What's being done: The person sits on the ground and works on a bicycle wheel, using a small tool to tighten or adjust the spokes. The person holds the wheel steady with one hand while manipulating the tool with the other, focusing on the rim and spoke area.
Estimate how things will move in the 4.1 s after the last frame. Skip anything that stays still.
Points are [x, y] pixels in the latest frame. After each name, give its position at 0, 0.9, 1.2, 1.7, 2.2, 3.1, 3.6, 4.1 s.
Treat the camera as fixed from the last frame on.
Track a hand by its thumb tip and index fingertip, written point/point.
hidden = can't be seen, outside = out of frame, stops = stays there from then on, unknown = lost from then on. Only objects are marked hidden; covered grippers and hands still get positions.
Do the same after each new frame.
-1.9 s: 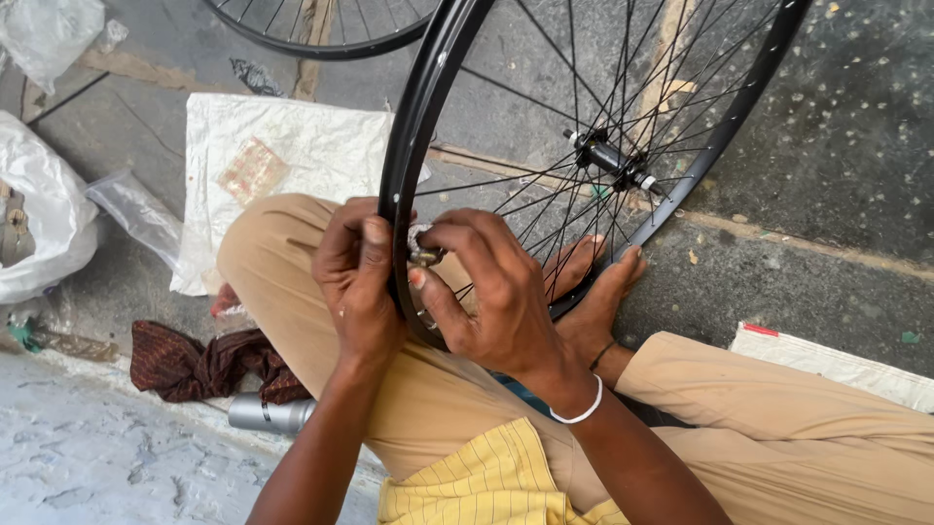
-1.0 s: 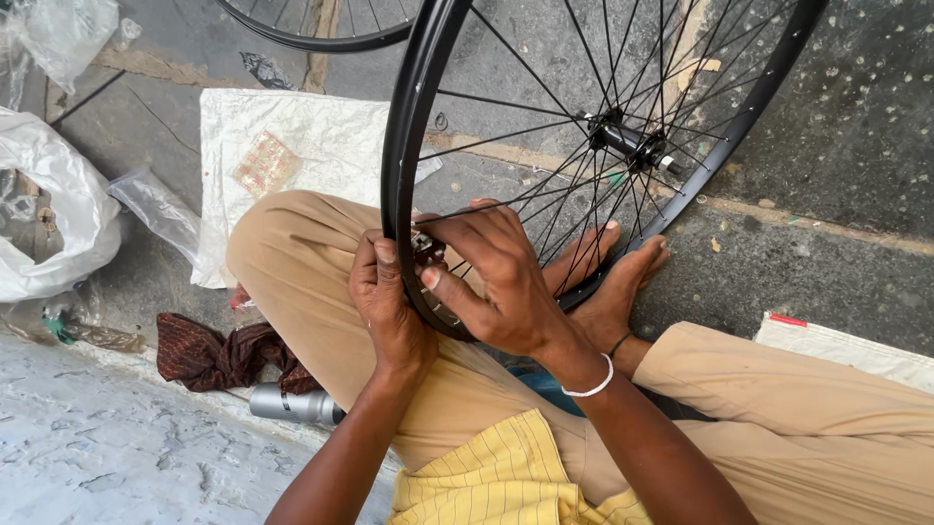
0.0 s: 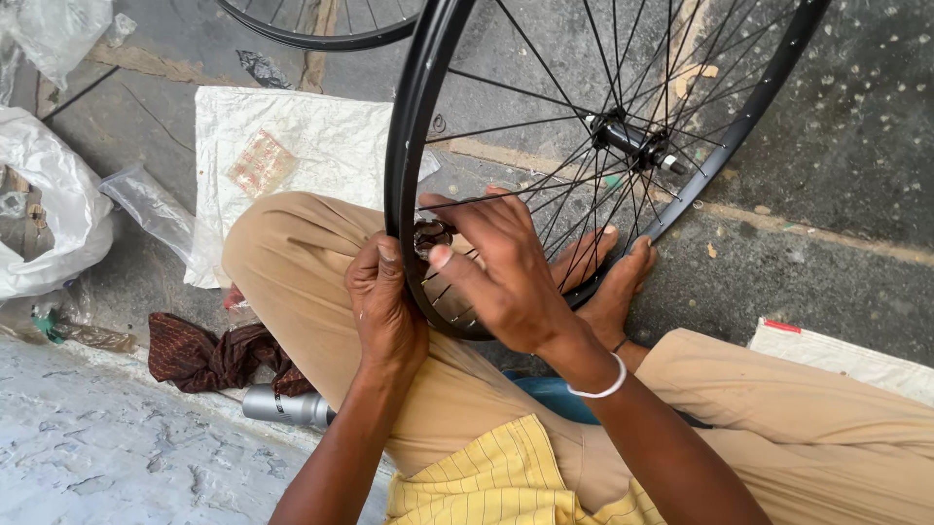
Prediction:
black spoked bicycle wheel: [625, 139] [634, 124] [635, 129] [630, 129] [635, 130] [645, 130] [635, 139] [635, 134]
left hand: [382, 238]/[411, 241] [388, 242]/[412, 214] [395, 245]/[420, 216] [390, 232]/[411, 218] [396, 248]/[422, 226] [390, 244]/[415, 216] [388, 237]/[416, 227] [387, 241]/[414, 218]
right hand: [440, 255]/[432, 205] [442, 241]/[443, 220] [443, 244]/[445, 223] [443, 243]/[455, 228] [438, 237]/[450, 217] [448, 243]/[451, 226] [444, 256]/[456, 245] [442, 259]/[454, 240]

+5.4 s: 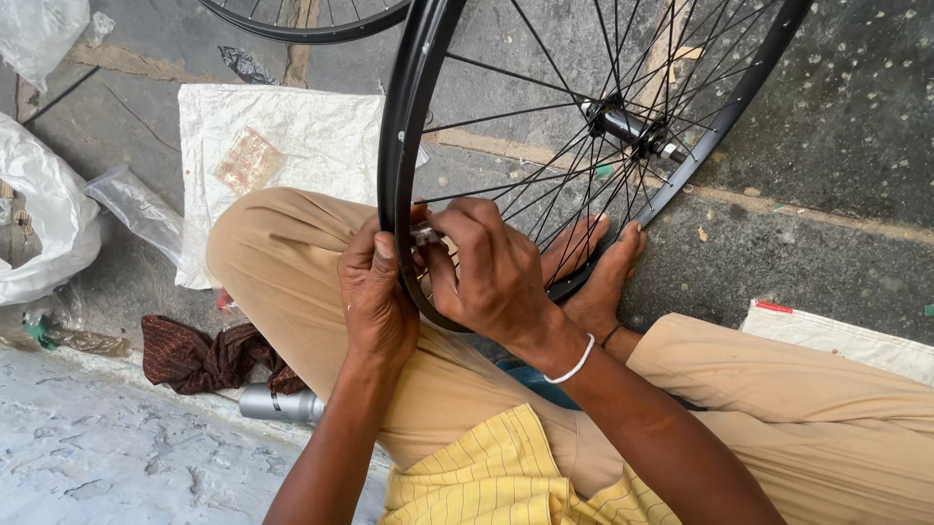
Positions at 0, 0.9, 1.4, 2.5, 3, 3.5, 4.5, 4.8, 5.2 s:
black spoked bicycle wheel: [625, 125] [625, 132] [598, 127] [573, 140] [564, 131] [579, 131] [571, 137] [594, 141] [607, 138]
small round metal spoke wrench: [425, 236] [430, 250] [485, 234] [432, 255] [434, 250] [419, 240] [439, 232] [442, 195] [402, 219]
left hand: [383, 245]/[410, 223] [383, 249]/[406, 229] [366, 179]/[406, 205] [387, 239]/[410, 240] [379, 240]/[402, 238] [374, 226]/[408, 240] [364, 208]/[396, 225] [365, 214]/[388, 215] [355, 214]/[374, 210]
right hand: [428, 241]/[439, 219] [444, 246]/[439, 227] [475, 247]/[504, 217] [434, 274]/[441, 229] [445, 247]/[435, 190] [419, 262]/[410, 207] [440, 252]/[451, 230] [432, 229]/[430, 183] [423, 245]/[412, 219]

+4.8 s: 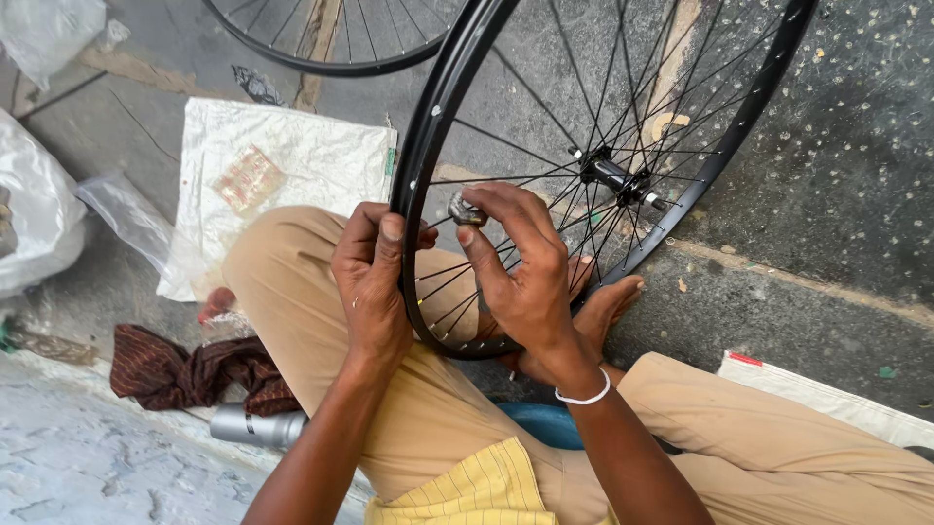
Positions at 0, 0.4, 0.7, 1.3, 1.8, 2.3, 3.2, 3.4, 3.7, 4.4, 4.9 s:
small round metal spoke wrench: [467, 210] [429, 229] [423, 229] [425, 234] [435, 229] [477, 251] [444, 260] [441, 254] [444, 254] [441, 252] [496, 228]
left hand: [391, 221]/[408, 225] [378, 220]/[393, 219] [378, 224]/[396, 216] [385, 226]/[401, 223] [373, 206]/[391, 186] [413, 240]/[427, 269] [403, 246]/[422, 242] [395, 241]/[417, 239] [399, 240]/[419, 243] [401, 239]/[420, 238] [404, 208]/[423, 242]
right hand: [453, 241]/[457, 198] [445, 255]/[439, 229] [415, 274]/[404, 212] [440, 248]/[433, 191] [427, 255]/[430, 211] [477, 273]/[480, 241] [442, 289]/[440, 230] [462, 256]/[464, 216] [456, 253]/[460, 215] [455, 261]/[452, 206] [468, 247]/[504, 214]

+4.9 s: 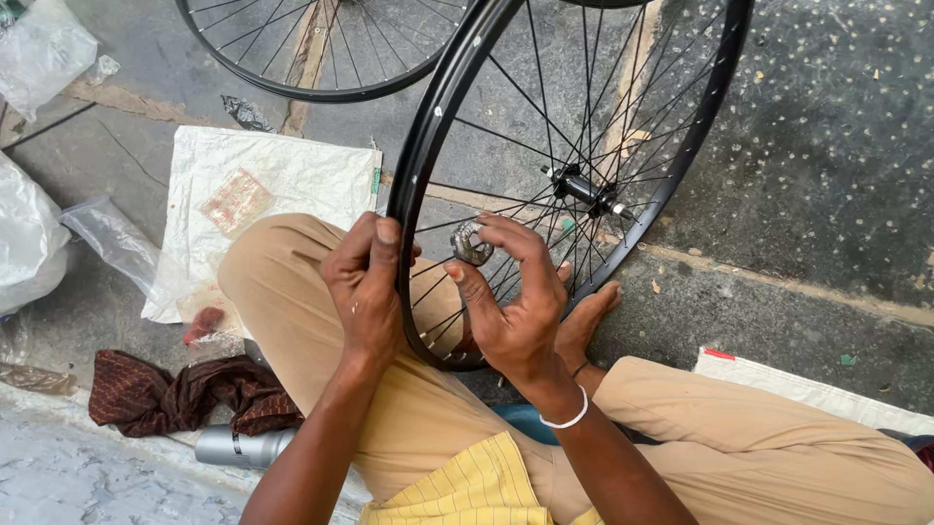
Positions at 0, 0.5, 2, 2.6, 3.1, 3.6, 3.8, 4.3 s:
black spoked bicycle wheel: [581, 188] [594, 198] [600, 198] [594, 193] [598, 202] [595, 197] [589, 193] [588, 199]
small round metal spoke wrench: [471, 244] [421, 276] [424, 276] [421, 267] [427, 274] [422, 271] [416, 257] [493, 258]
left hand: [384, 228]/[404, 260] [380, 262]/[390, 270] [387, 274]/[399, 262] [376, 260]/[396, 273] [390, 271]/[411, 258] [380, 271]/[394, 261] [376, 251]/[388, 260] [391, 237]/[408, 266]
right hand: [445, 262]/[478, 231] [434, 286]/[429, 264] [442, 275]/[434, 214] [420, 309]/[421, 227] [422, 298]/[437, 264] [440, 269]/[427, 209] [427, 312]/[418, 252] [479, 278]/[511, 245]

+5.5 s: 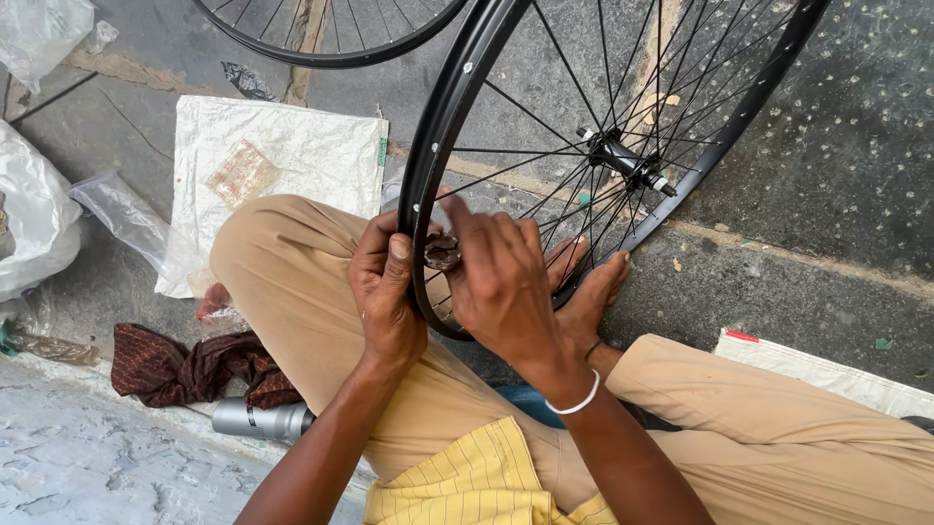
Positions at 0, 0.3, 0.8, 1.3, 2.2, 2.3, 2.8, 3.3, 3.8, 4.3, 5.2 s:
small round metal spoke wrench: [441, 252] [429, 244] [436, 248] [423, 244] [428, 239] [426, 239] [435, 238] [432, 240] [461, 211] [421, 225] [423, 223]
left hand: [395, 244]/[416, 226] [383, 238]/[399, 249] [396, 239]/[416, 236] [385, 232]/[403, 240] [383, 226]/[401, 235] [381, 225]/[403, 233] [394, 227]/[415, 237] [392, 232]/[412, 224] [399, 206]/[430, 236] [379, 223]/[394, 216] [382, 221]/[401, 215]
right hand: [458, 244]/[451, 190] [431, 282]/[428, 216] [442, 273]/[453, 255] [439, 270]/[443, 248] [439, 268]/[427, 222] [446, 267]/[445, 244] [445, 267]/[449, 245] [451, 247]/[441, 221] [458, 237]/[480, 197] [440, 234]/[428, 219] [442, 233]/[434, 167]

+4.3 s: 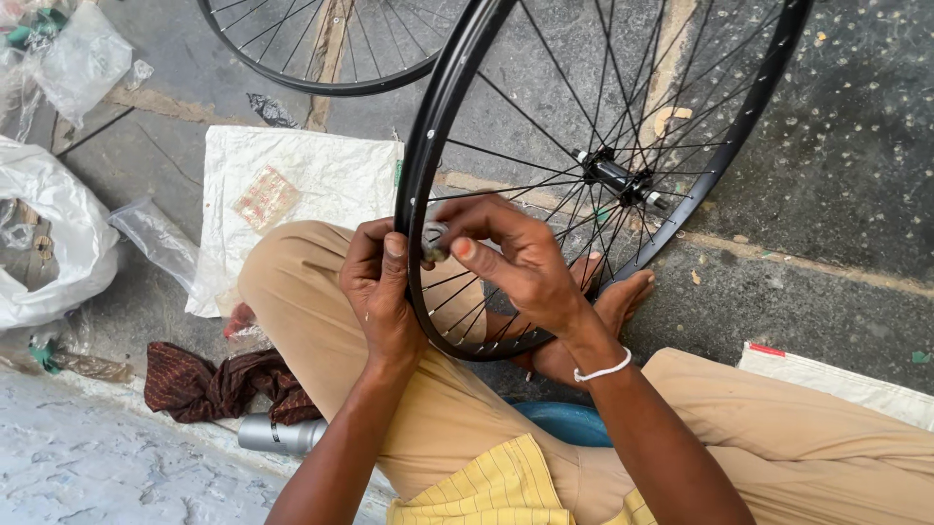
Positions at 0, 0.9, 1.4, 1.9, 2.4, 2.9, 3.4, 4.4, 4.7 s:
black spoked bicycle wheel: [616, 176] [623, 174] [616, 172] [614, 172] [570, 200] [605, 163] [611, 166] [609, 167] [604, 170]
small round metal spoke wrench: [433, 241] [436, 239] [436, 242] [437, 240] [453, 234] [436, 245] stops
left hand: [394, 240]/[408, 233] [397, 237]/[415, 232] [396, 234]/[411, 232] [399, 236]/[414, 231] [391, 195]/[416, 237] [388, 235]/[409, 250] stops
right hand: [452, 249]/[440, 235] [455, 249]/[446, 185] [444, 270]/[432, 241] [447, 249]/[452, 213] [440, 246]/[462, 226] [449, 266]/[449, 218] [426, 259]/[425, 240] [450, 258]/[439, 199] [443, 256]/[445, 234]

